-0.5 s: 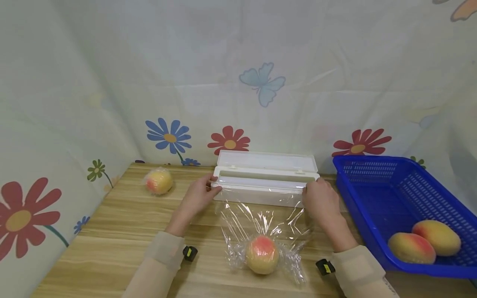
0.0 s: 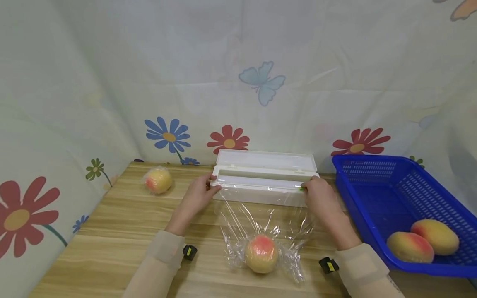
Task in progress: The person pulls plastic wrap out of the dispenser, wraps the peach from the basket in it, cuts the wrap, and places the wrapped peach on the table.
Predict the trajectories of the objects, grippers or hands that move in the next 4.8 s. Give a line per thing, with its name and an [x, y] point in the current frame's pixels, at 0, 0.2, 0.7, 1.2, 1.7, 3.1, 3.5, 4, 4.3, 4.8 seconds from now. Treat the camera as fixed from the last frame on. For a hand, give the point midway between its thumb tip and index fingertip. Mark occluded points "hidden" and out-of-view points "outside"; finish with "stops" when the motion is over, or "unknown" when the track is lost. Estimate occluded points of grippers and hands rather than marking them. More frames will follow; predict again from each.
green cutter slider: [303, 189] [302, 189] [299, 188] [296, 189] [293, 188] [274, 187] [271, 186] [261, 185] [251, 184] [241, 184]
right hand: [306, 189] [304, 187] [302, 186] [299, 186] [297, 186] [276, 185] [275, 185] [263, 184] [254, 183] [244, 183]

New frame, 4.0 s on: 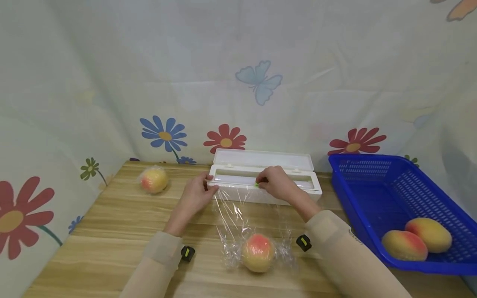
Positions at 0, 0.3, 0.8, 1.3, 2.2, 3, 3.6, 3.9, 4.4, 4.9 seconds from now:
green cutter slider: [258, 185] [248, 184] [238, 183] [233, 183] [219, 181] [212, 180] stops
right hand: [260, 183] [251, 183] [241, 183] [236, 182] [224, 181] [216, 180] [222, 179] [238, 187] [259, 224] [260, 245]

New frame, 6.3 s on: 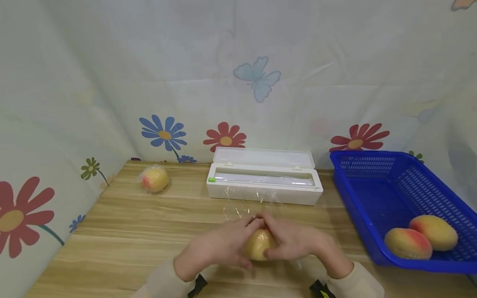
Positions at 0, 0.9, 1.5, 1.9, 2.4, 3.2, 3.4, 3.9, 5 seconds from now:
yellow-red peach: [259, 244] [259, 236] [257, 237] [256, 238] [257, 235] [264, 224] [264, 218] [267, 213] [263, 210]
clear plastic wrap sheet: [257, 233] [256, 226] [252, 236] [251, 239] [255, 235] [273, 231] [275, 231] [276, 227] [270, 223]
left hand: [264, 242] [260, 233] [259, 226] [261, 221] [259, 211] [263, 213] [265, 212] [270, 209] [269, 205]
right hand: [261, 233] [267, 242] [262, 238] [260, 237] [260, 233] [265, 214] [268, 209] [270, 202] [267, 202]

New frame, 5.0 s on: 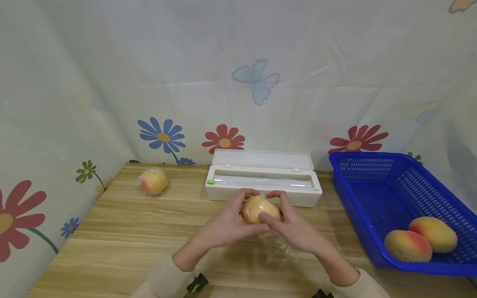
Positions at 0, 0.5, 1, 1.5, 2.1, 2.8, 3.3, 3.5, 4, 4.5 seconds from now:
yellow-red peach: [261, 213] [256, 210] [247, 196] [245, 192] [253, 194] [260, 206] [259, 209] [259, 209] [259, 209] [255, 203]
clear plastic wrap sheet: [268, 225] [262, 220] [254, 198] [253, 190] [256, 191] [262, 202] [262, 206] [261, 205] [261, 207] [255, 201]
left hand: [267, 208] [262, 203] [252, 191] [250, 187] [257, 192] [266, 203] [267, 209] [267, 206] [271, 206] [260, 192]
right hand: [265, 204] [266, 200] [268, 211] [266, 201] [271, 194] [271, 195] [272, 199] [271, 199] [268, 199] [264, 201]

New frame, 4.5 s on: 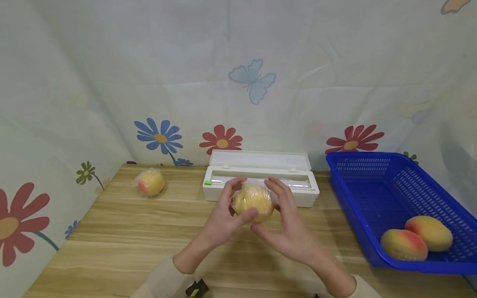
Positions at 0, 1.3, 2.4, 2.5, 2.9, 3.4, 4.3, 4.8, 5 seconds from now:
yellow-red peach: [253, 203] [254, 204] [185, 174] [182, 177] [176, 188] [170, 193] stops
clear plastic wrap sheet: [253, 201] [254, 204] [185, 173] [182, 176] [176, 187] [170, 192] stops
left hand: [257, 192] [264, 200] [193, 170] [190, 172] [185, 181] [178, 183] [175, 181] [200, 174] [217, 177]
right hand: [261, 201] [261, 203] [262, 202] [262, 202] [261, 204] [263, 205] [267, 203] [284, 188] [290, 182]

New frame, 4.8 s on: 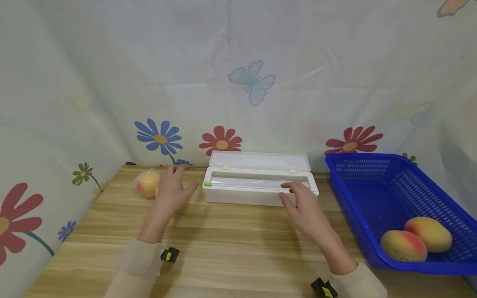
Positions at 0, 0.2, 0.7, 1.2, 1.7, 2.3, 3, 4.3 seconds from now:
clear plastic wrap sheet: [259, 183] [259, 183] [258, 183] [259, 182] [258, 179] [258, 178] [258, 176] [262, 169]
left hand: [200, 174] [216, 178] [230, 183] [231, 183] [230, 178] [229, 176] [228, 173] [228, 158]
right hand: [283, 189] [290, 183] [297, 182] [295, 178] [293, 179] [291, 178] [293, 176] [303, 165]

